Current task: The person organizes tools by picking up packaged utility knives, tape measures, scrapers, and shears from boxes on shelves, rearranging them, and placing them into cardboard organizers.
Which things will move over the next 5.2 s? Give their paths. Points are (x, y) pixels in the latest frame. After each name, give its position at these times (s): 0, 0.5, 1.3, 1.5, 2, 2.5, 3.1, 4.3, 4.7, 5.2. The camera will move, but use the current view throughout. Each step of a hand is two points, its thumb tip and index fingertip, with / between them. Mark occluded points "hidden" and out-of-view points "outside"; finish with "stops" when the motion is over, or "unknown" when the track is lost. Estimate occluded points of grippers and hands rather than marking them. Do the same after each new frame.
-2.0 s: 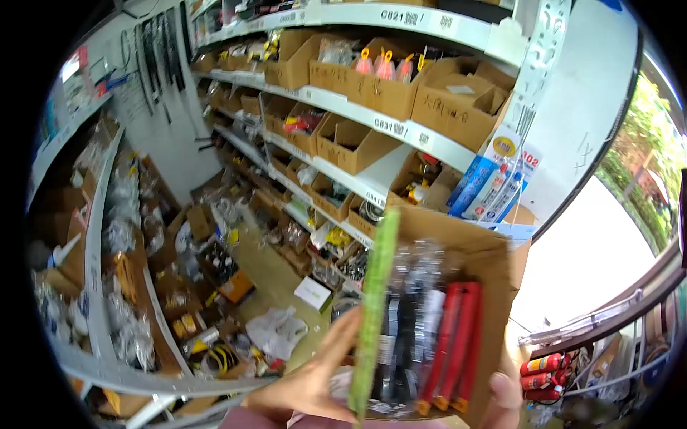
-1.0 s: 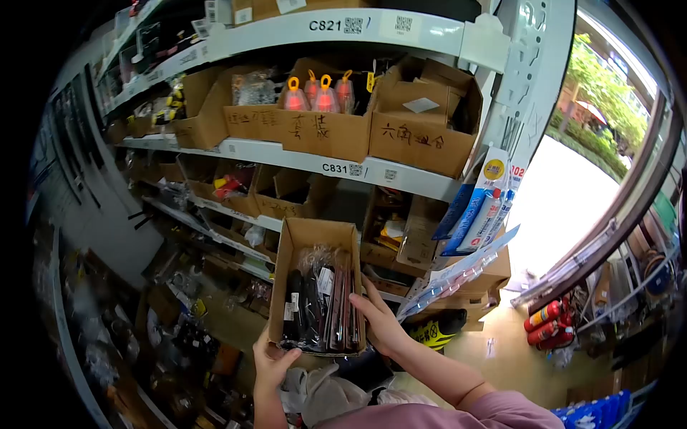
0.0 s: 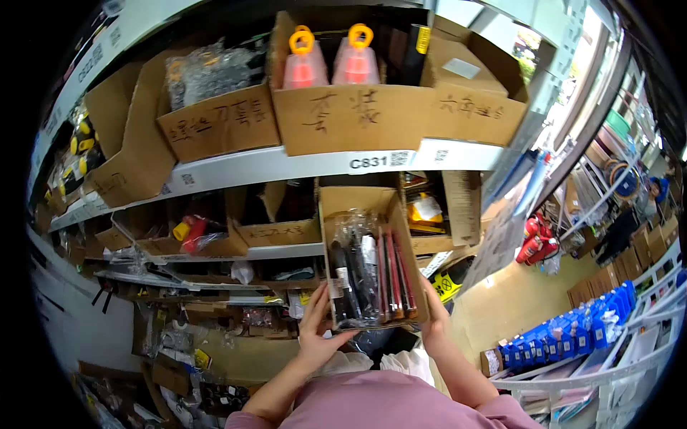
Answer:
green-fronted cardboard box of bagged tools: (369, 261) (359, 223) (349, 196) stops
brown cardboard box of cutters and tape measures: (438, 212) (438, 212) (438, 212) (438, 212) (441, 229) (447, 238) (459, 248) (498, 303) (516, 344) (556, 405)
packaged yellow utility knife: (462, 208) (462, 208) (462, 208) (462, 208) (470, 225) (476, 235) (484, 258) (512, 339) (527, 366) (560, 394)
packaged yellow utility knife: hidden hidden hidden hidden hidden hidden (457, 196) (491, 270) (510, 317) (545, 407)
packaged yellow utility knife: hidden hidden hidden hidden (424, 186) (426, 193) (436, 206) (477, 299) (497, 347) outside
packaged yellow tape measure: hidden hidden hidden hidden hidden hidden hidden (511, 225) (533, 275) (573, 399)
packaged yellow tape measure with white sticker: (425, 210) (425, 210) (425, 210) (425, 210) (433, 238) (437, 250) (444, 276) (479, 366) (496, 394) (540, 428)
left hand: (356, 331)/(329, 287) (338, 277)/(315, 253) (358, 256)/(348, 247) (376, 262)/(369, 253) (378, 272)/(374, 255) (428, 264)/(404, 238) (427, 305)/(404, 263) (438, 301)/(450, 286) (455, 354)/(464, 330) outside/(500, 419)
right hand: (417, 309)/(413, 275) (386, 275)/(414, 257) (439, 259)/(443, 257) (442, 233)/(436, 237) (443, 262)/(440, 259) (485, 293)/(476, 286) (490, 281)/(483, 252) (510, 364)/(512, 312) (528, 388)/(524, 338) (569, 405)/(553, 376)

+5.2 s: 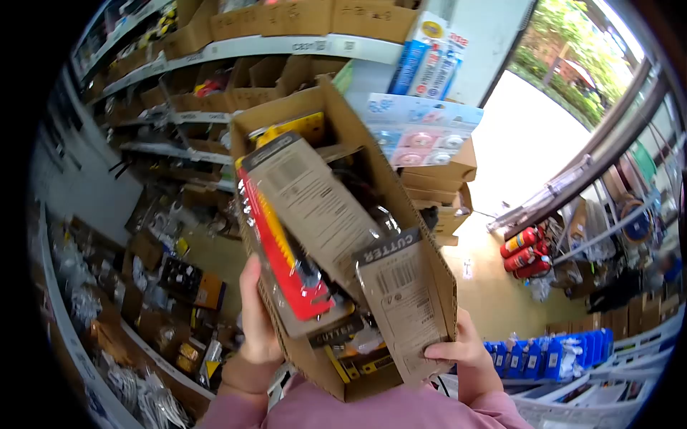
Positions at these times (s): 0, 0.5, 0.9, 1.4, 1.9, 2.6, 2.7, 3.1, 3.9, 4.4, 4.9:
brown cardboard box of cutters and tape measures: (341, 241) (492, 283) (573, 280) (554, 224) (496, 126) (465, 107) stops
packaged yellow utility knife: (406, 306) (529, 375) (580, 349) (567, 270) (512, 154) (482, 124) (481, 126) (490, 122) (505, 123) (487, 131) (499, 143)
packaged yellow utility knife: (311, 209) (517, 274) (603, 260) (570, 193) (502, 98) (468, 84) (467, 84) (469, 92) stops
packaged yellow utility knife: (281, 241) (486, 315) (594, 264) (566, 185) (503, 92) (473, 83) stops
packaged yellow tape measure: (290, 129) (471, 137) (586, 189) (554, 158) (485, 83) (447, 72) stops
packaged yellow tape measure with white sticker: (360, 345) (466, 402) (538, 356) (532, 281) (485, 167) (463, 146) stops
left hand: (243, 253)/(291, 241) (437, 348)/(414, 283) (574, 266)/(545, 245) (540, 193)/(533, 198) (477, 98)/(486, 112) (444, 88)/(443, 100) (444, 90)/(442, 102) (447, 138)/(441, 143) (513, 141)/(498, 128) (495, 143)/(480, 135) (510, 159)/(489, 147)
right hand: (427, 353)/(418, 289) (513, 416)/(528, 361) (568, 379)/(571, 349) (568, 292)/(562, 276) (516, 170)/(511, 160) (488, 138)/(483, 125) (486, 139)/(482, 127) (496, 117)/(497, 102) (526, 149)/(527, 150) (511, 146)/(513, 141) (475, 110)/(472, 91)

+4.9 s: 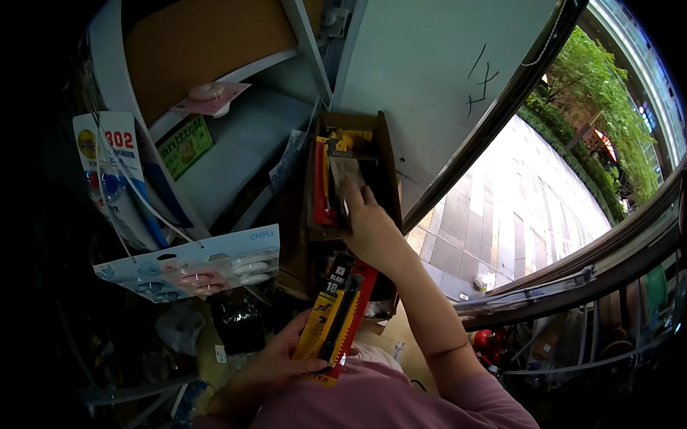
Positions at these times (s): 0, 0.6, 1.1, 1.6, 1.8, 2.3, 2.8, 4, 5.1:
packaged yellow utility knife: (336, 316) (341, 267) (381, 305) (381, 288) (397, 264) (427, 259) (460, 248) (456, 263) (473, 261)
packaged yellow utility knife: (347, 184) (420, 205) (406, 327) (409, 277) (429, 245) (446, 252) (447, 243) (446, 267) (461, 252)
packaged yellow utility knife: (324, 180) (324, 180) (324, 180) (324, 180) (324, 180) (324, 180) (352, 172) (434, 266) (443, 241)
packaged yellow utility knife: hidden hidden hidden hidden hidden hidden hidden (347, 185) (382, 152)
left hand: (327, 363)/(329, 310) (343, 311)/(334, 260) (375, 333)/(382, 297) (389, 342)/(383, 290) (406, 322)/(392, 275) (419, 307)/(405, 267) (353, 210)/(342, 186) (395, 303)/(398, 292) (347, 113)/(339, 94)
right hand: (350, 222)/(360, 179) (450, 212)/(437, 198) (415, 321)/(413, 313) (467, 284)/(477, 261) (409, 326)/(422, 278) (412, 319)/(429, 282) (453, 283)/(457, 264) (477, 309)/(451, 281) (477, 284)/(458, 263)

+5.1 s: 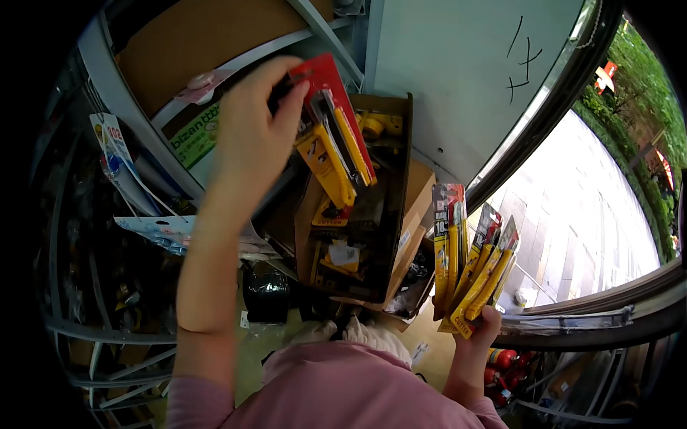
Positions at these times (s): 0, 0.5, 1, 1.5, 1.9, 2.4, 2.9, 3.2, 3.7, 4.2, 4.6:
packaged yellow utility knife: (488, 279) (499, 260) (489, 276) (489, 277) (485, 279) (486, 285) (480, 283) (481, 284) (484, 270) (445, 193) (347, 157)
packaged yellow utility knife: (474, 266) (489, 243) (481, 257) (480, 259) (476, 261) (477, 268) (473, 266) (473, 268) (473, 251) (423, 177) (328, 184)
packaged yellow utility knife: (449, 249) (468, 222) (461, 245) (461, 247) (458, 249) (459, 255) (453, 254) (455, 257) (456, 240) (404, 156) (337, 148)
packaged yellow utility knife: (331, 131) (339, 154) (333, 163) (337, 169) stops
empty red and yellow cutter backing card: hidden hidden hidden hidden (381, 135) (362, 93) (362, 100) (381, 142) (378, 89) (352, 298) (372, 302)
left hand: (305, 89)/(302, 70) (354, 90)/(356, 82) (342, 121)/(343, 118) (373, 158)/(388, 126) (377, 126)/(379, 124) (348, 55)/(351, 57) (364, 85)/(368, 86) (377, 109)/(375, 111) (367, 43)/(361, 42) (290, 296)/(282, 280) (296, 293)/(290, 281)
right hand: (483, 308)/(472, 277) (499, 289)/(485, 258) (485, 300)/(479, 274) (484, 298)/(477, 275) (479, 299)/(474, 277) (479, 303)/(475, 282) (474, 301)/(470, 281) (474, 302)/(471, 282) (478, 290)/(474, 270) (441, 198)/(434, 180) (332, 155)/(336, 153)

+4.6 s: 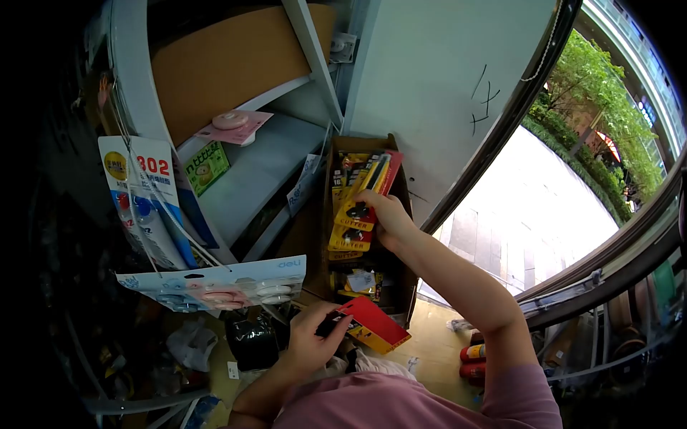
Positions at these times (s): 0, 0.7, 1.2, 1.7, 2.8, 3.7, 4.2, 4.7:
packaged yellow utility knife: (367, 195) (389, 187) (378, 205) (376, 199) stops
empty red and yellow cutter backing card: (367, 325) (376, 321) (373, 324) (319, 328) (413, 335) stops
packaged yellow tape measure: (369, 160) (369, 160) (369, 160) (369, 160) (369, 160) (367, 142) (365, 133) (394, 103)
left hand: (349, 318)/(343, 309) (347, 309)/(342, 299) (350, 311)/(345, 300) (340, 311)/(325, 287) (391, 260)/(394, 236) (380, 256)/(395, 209) (375, 249)/(394, 222) (381, 256)/(394, 216)
right hand: (356, 194)/(352, 193) (384, 185)/(408, 166) (369, 209)/(380, 185) (455, 317)/(448, 304) (444, 321)/(442, 323) (371, 148)/(370, 147) (384, 119)/(384, 118) (414, 90)/(413, 87)

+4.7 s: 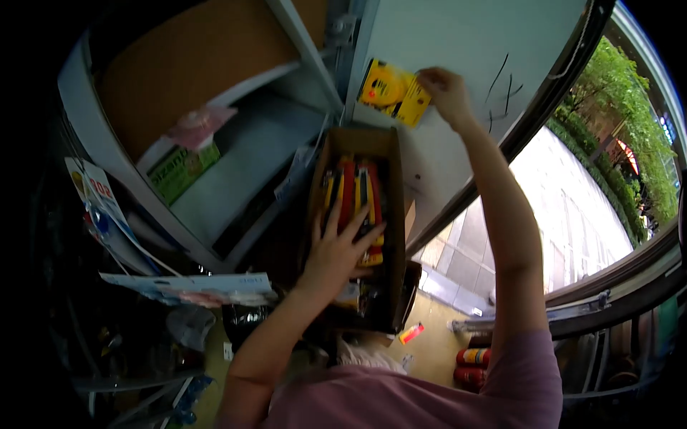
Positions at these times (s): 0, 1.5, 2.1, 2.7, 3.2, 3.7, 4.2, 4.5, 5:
packaged yellow tape measure: (394, 92) (296, 354) (298, 354) (282, 347) (287, 352) (318, 356) (388, 291) (394, 299) (375, 295)
packaged yellow tape measure with white sticker: (349, 293) (338, 289) (339, 296) (411, 292) (332, 290) (332, 300) (332, 300) (345, 301) (337, 300)
left hand: (366, 268)/(383, 226) (263, 359)/(279, 339) (265, 354)/(285, 337) (250, 346)/(276, 326) (252, 349)/(278, 331) (297, 377)/(289, 350) (314, 305)/(316, 289) (331, 285)/(344, 264) (325, 277)/(335, 263)
right hand: (420, 79)/(419, 74) (335, 304)/(356, 288) (347, 311)/(354, 290) (404, 327)/(425, 275) (345, 321)/(340, 292) (385, 337)/(383, 309) (421, 290)/(425, 275) (420, 291)/(428, 270) (395, 298)/(409, 278)

